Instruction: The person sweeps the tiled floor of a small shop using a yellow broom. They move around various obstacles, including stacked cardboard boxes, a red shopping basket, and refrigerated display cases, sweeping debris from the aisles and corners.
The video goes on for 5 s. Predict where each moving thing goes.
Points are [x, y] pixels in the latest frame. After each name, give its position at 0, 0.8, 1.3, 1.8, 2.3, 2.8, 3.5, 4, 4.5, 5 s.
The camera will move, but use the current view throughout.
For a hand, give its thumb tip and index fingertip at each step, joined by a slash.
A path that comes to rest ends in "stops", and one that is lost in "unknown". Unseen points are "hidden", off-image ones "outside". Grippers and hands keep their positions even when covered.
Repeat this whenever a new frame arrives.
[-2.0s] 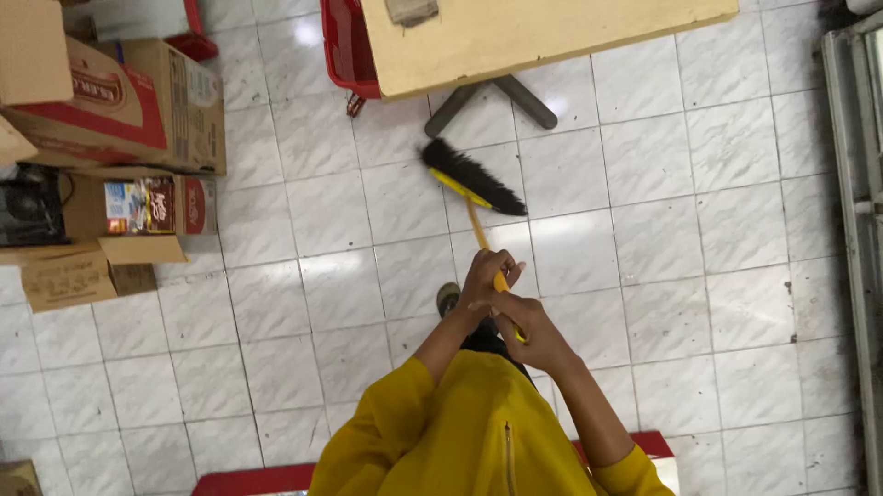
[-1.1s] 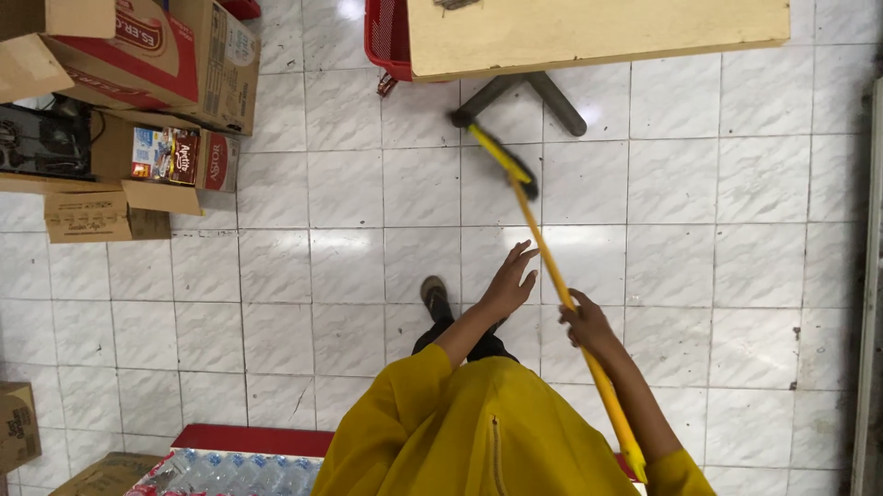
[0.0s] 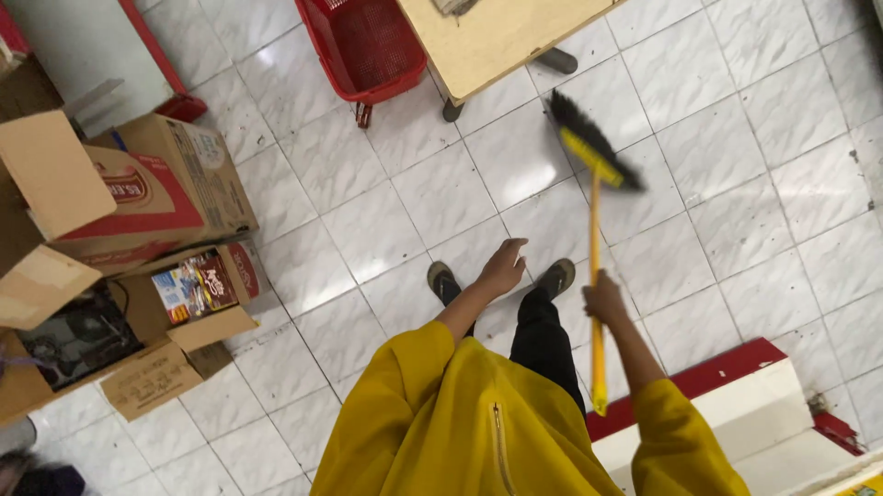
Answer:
yellow broom with black bristles: [595, 248] [525, 251] [611, 213] [514, 220] [616, 169] [598, 157] [585, 166] [414, 213] [409, 242] [264, 171]
left hand: [522, 259]/[526, 239] [564, 298]/[565, 293] [631, 231]/[643, 225] [542, 247]/[534, 243] [645, 239]/[635, 222] [625, 214]/[605, 211] [622, 203]/[603, 202] [464, 235]/[459, 228] [475, 266]/[468, 260] [367, 195]/[349, 176]
right hand: [585, 288]/[597, 275] [615, 357]/[592, 318] [664, 344]/[657, 352] [650, 288]/[630, 291] [717, 241]/[697, 248] [685, 209]/[662, 213] [685, 180]/[686, 215] [496, 237]/[489, 257] [461, 295]/[455, 288] [307, 213]/[328, 237]

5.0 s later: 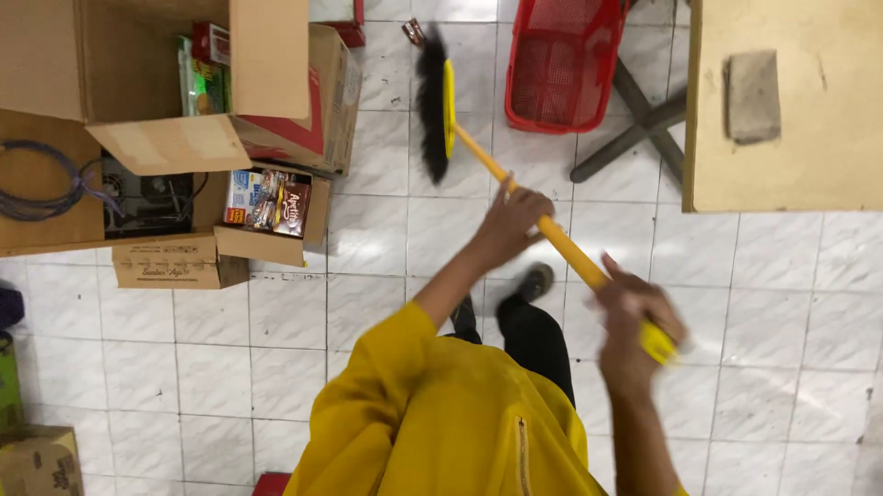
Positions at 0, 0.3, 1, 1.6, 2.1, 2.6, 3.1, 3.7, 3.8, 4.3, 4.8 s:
yellow broom with black bristles: [510, 185] [444, 219] outside outside outside outside outside outside outside outside outside
left hand: [549, 241]/[546, 217] [502, 237]/[494, 225] [484, 20]/outside [448, 22]/[462, 32] outside outside outside outside outside outside outside
right hand: [625, 285]/[611, 308] [581, 204]/[580, 234] outside outside outside outside outside outside outside outside outside

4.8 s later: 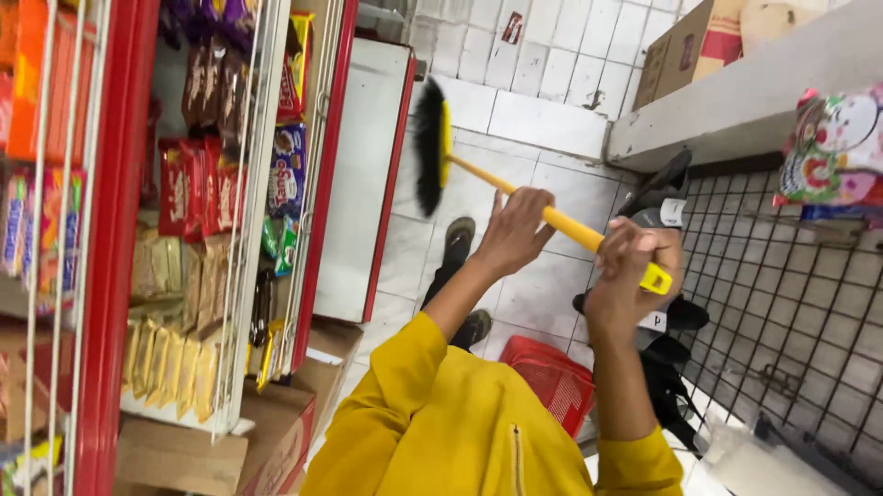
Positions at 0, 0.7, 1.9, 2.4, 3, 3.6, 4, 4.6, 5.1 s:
yellow broom with black bristles: [510, 190] [557, 98] [580, 74] [556, 85] [494, 223] [493, 158] [486, 223] [450, 136] [559, 105]
left hand: [557, 225]/[552, 205] [602, 145]/[596, 130] [636, 138]/[626, 122] [600, 134]/[591, 115] [573, 226]/[565, 210] [562, 173]/[555, 159] [567, 237]/[552, 220] [491, 143]/[479, 144] [611, 137]/[604, 138]
right hand: [651, 234]/[636, 246] [692, 72]/[674, 97] [788, 68]/[774, 92] [661, 60]/[645, 88] [720, 167]/[722, 183] [713, 137]/[719, 135] [804, 195]/[797, 192] [608, 87]/[598, 104] [810, 134]/[803, 143]

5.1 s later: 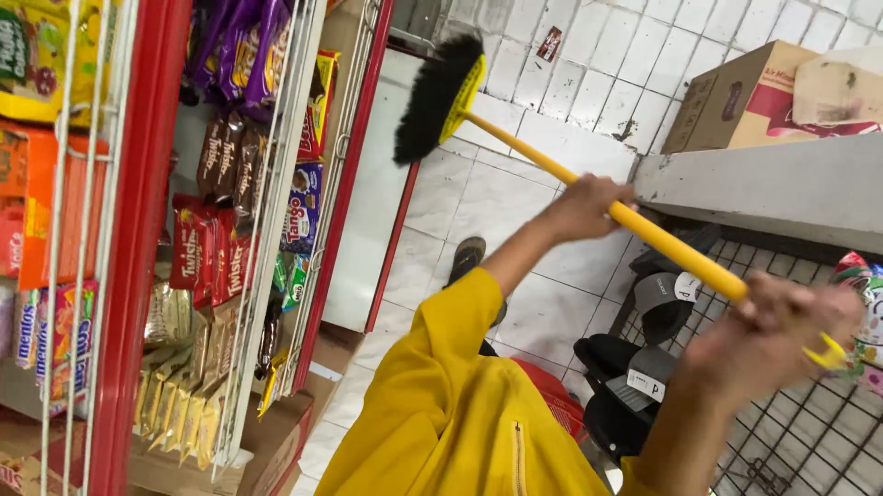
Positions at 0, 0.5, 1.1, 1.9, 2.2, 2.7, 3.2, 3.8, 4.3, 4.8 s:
yellow broom with black bristles: [579, 185] [570, 196] [539, 185] [600, 71] [640, 57] [605, 59] [604, 113] [657, 81] [590, 149] [600, 451]
left hand: [630, 215]/[622, 214] [624, 221]/[604, 224] [578, 217]/[578, 200] [642, 103]/[624, 97] [684, 107]/[669, 104] [637, 104]/[623, 89] [626, 159]/[625, 142] [646, 160]/[646, 139] [569, 189]/[569, 177] [548, 494]/[571, 485]
right hand: [834, 298]/[824, 306] [827, 289]/[809, 307] [721, 192]/[705, 210] [815, 75]/[775, 120] outside/[846, 137] [788, 34]/[740, 81] [797, 70]/[763, 110] [689, 202]/[677, 215] [560, 231]/[558, 230] outside

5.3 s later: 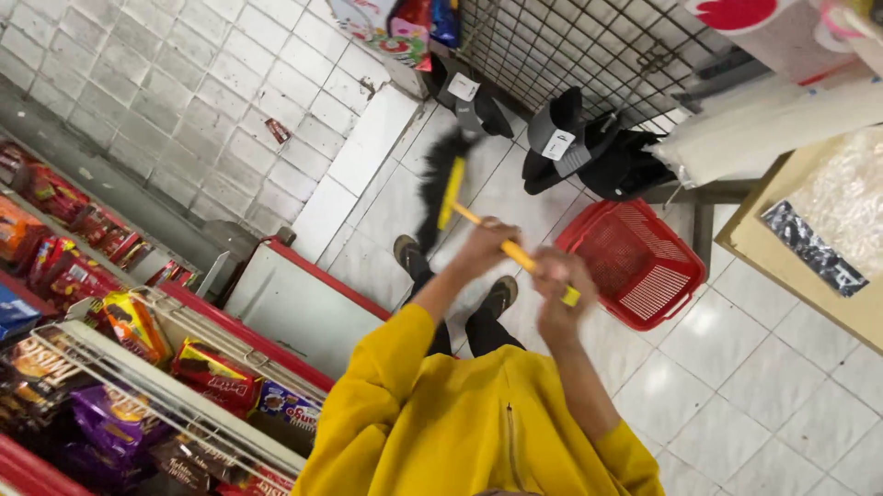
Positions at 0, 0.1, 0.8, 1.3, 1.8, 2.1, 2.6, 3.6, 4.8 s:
yellow broom with black bristles: [486, 227] [465, 212] [634, 299] [579, 259] [573, 272] [595, 291] [540, 237] [483, 223] [479, 234]
left hand: [519, 258]/[517, 249] [496, 236]/[497, 229] [664, 348]/[663, 339] [605, 288]/[595, 287] [610, 297]/[597, 294] [613, 330]/[620, 326] [559, 257]/[550, 255] [512, 232]/[505, 235] [524, 256]/[519, 258]
right hand: [557, 266]/[535, 269] [542, 243]/[520, 248] [817, 435]/[783, 421] [692, 335]/[654, 330] [712, 368]/[695, 368] [704, 405]/[686, 401] [598, 301]/[584, 301] [531, 289]/[518, 293] [574, 323]/[564, 322]

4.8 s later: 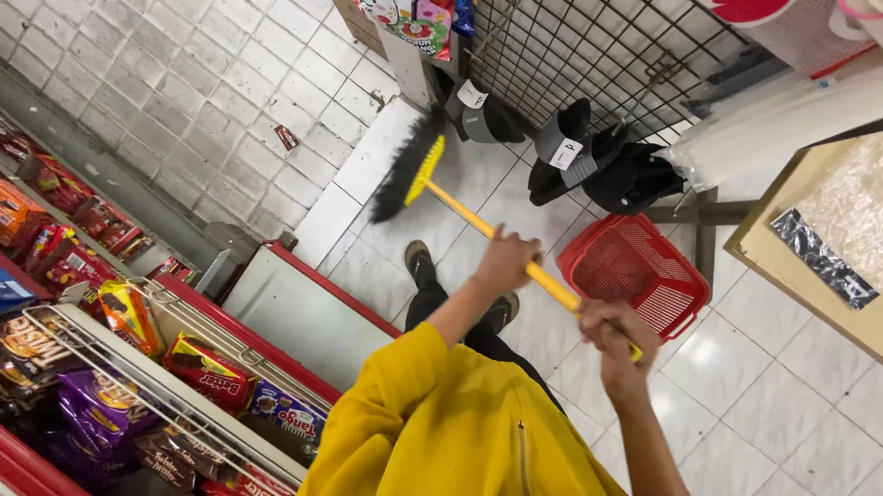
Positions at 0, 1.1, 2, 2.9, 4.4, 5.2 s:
yellow broom with black bristles: [491, 233] [439, 212] [622, 319] [638, 323] [518, 264] [560, 275]
left hand: [533, 261]/[528, 262] [469, 238]/[467, 230] [641, 359]/[636, 352] [638, 352]/[637, 349] [518, 295]/[525, 285] [575, 297]/[569, 300]
right hand: [589, 319]/[578, 318] [498, 266]/[487, 265] [719, 427]/[710, 425] [714, 427]/[690, 425] [589, 343]/[571, 341] [614, 359]/[596, 355]

